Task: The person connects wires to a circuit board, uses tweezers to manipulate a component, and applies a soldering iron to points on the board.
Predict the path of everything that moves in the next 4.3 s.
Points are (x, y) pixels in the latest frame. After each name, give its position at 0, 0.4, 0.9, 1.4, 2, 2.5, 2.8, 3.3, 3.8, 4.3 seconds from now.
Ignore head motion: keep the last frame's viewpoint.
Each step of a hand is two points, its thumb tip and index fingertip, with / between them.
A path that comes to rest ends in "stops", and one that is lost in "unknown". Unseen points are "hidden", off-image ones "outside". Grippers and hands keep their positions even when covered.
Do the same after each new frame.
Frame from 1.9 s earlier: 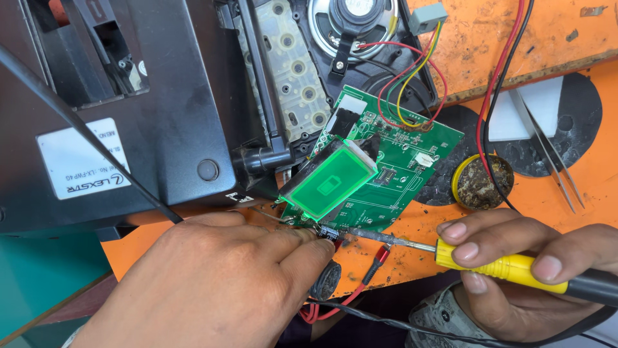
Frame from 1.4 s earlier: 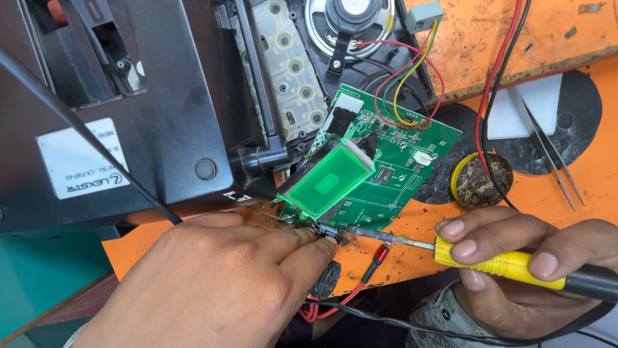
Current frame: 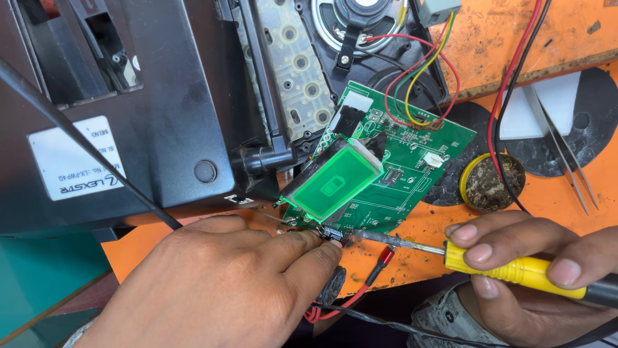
right hand: (478, 267)/(562, 257) (479, 269)/(564, 258) (484, 269)/(570, 260) (475, 271)/(560, 261) (475, 273)/(561, 262) (471, 271)/(550, 266) (472, 272)/(557, 267) (473, 273)/(560, 269) (472, 274)/(560, 270) (470, 273)/(552, 271)

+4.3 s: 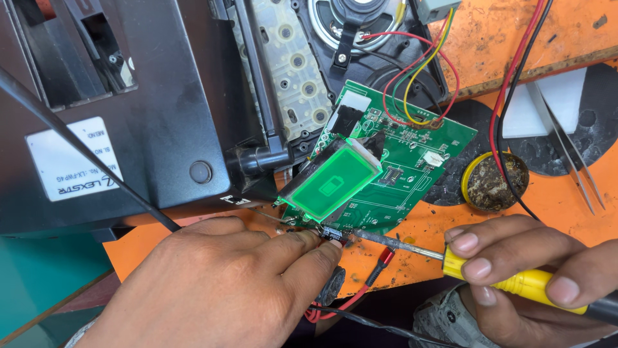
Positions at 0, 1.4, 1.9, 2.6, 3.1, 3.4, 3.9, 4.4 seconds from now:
right hand: (474, 275)/(557, 272) (476, 275)/(565, 271) (475, 275)/(561, 271) (483, 274)/(575, 272) (474, 274)/(560, 270) stops

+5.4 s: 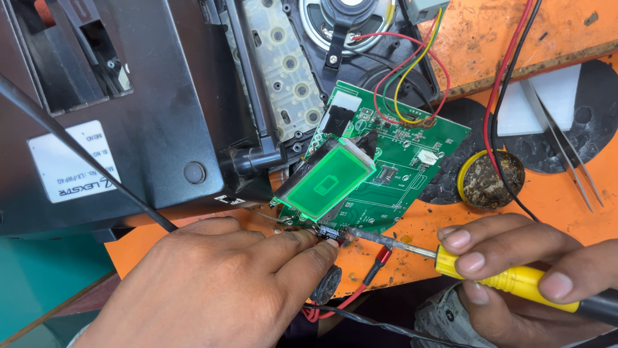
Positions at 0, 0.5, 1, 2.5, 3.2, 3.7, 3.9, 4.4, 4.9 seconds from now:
yellow-handled soldering iron: (493, 275) (503, 275) outside hidden hidden hidden hidden hidden hidden
green circuit board with LCD: (371, 162) (371, 162) (371, 162) (371, 162) (368, 188) (372, 184) (372, 179) (381, 179) (383, 169)
black eyepiece magnifier: (326, 285) (326, 285) (296, 309) (190, 200) stops
red multi-plug charging cable: (346, 302) (346, 302) (346, 302) (346, 302) (293, 305) (315, 313) (318, 309) (320, 315) (321, 334)
left hand: (285, 298)/(317, 242) (284, 296)/(318, 243) outside (128, 336)/(16, 339) (298, 299)/(304, 261) (301, 285)/(307, 282) (300, 288)/(315, 281) (293, 301)/(315, 289) (298, 283)/(308, 275)
right hand: (466, 270)/(544, 265) (475, 271)/(562, 270) outside unknown

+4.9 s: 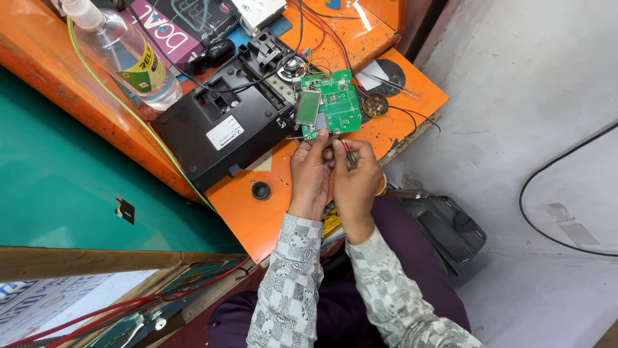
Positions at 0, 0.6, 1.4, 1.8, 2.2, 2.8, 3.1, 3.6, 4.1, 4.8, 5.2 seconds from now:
red multi-plug charging cable: (349, 158) (351, 183) (342, 149) (341, 148) (339, 145) (346, 183) (346, 182) (346, 181) (347, 172) (347, 172) (348, 181)
right hand: (337, 142)/(342, 142) (346, 148)/(339, 142) (343, 147)/(344, 140) (340, 148)/(343, 143) (339, 144)/(340, 142) (380, 138)/(370, 148) (377, 140)/(370, 150) (375, 140)/(369, 149) (342, 158)/(347, 157) (340, 158)/(345, 158) (359, 144)/(352, 152)

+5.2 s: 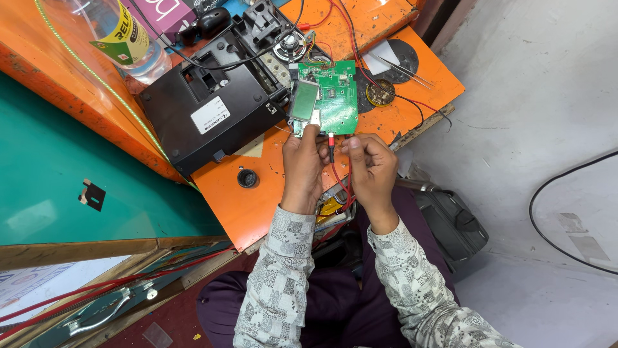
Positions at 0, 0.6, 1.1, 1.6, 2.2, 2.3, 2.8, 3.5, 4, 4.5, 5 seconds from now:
red multi-plug charging cable: (339, 178) (338, 179) (340, 178) (340, 179) (340, 179) (340, 178) (341, 178) (341, 179) (343, 172) (335, 169) (340, 156)
right hand: (352, 139)/(345, 147) (357, 139)/(345, 149) (353, 140)/(345, 147) (352, 140)/(345, 147) (352, 139)/(345, 146) (352, 139)/(346, 146) (353, 139)/(347, 146) (352, 140)/(346, 146) (330, 158)/(343, 145) (325, 160)/(333, 144) (331, 143)/(341, 140)

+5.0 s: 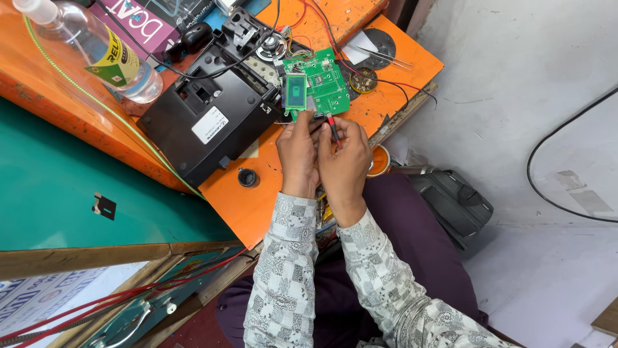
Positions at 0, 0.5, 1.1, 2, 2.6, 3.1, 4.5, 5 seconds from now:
green circuit board with LCD: (316, 85) (319, 83) (317, 83) (314, 81) (313, 83) (313, 89) (312, 66) (312, 66)
red multi-plug charging cable: (336, 138) (337, 136) (340, 134) (332, 143) (332, 143) (345, 163) stops
left hand: (308, 110)/(316, 114) (319, 109)/(324, 118) (316, 110)/(323, 111) (314, 109)/(319, 110) (314, 110)/(319, 113) (314, 127)/(316, 122) (385, 129)/(369, 129) (364, 110)/(360, 92)
right hand: (326, 125)/(335, 122) (324, 121)/(337, 119) (336, 138)/(343, 120) (326, 132)/(329, 126) (325, 129)/(329, 124) (388, 98)/(392, 93) (385, 106)/(380, 110) (379, 111)/(371, 114)

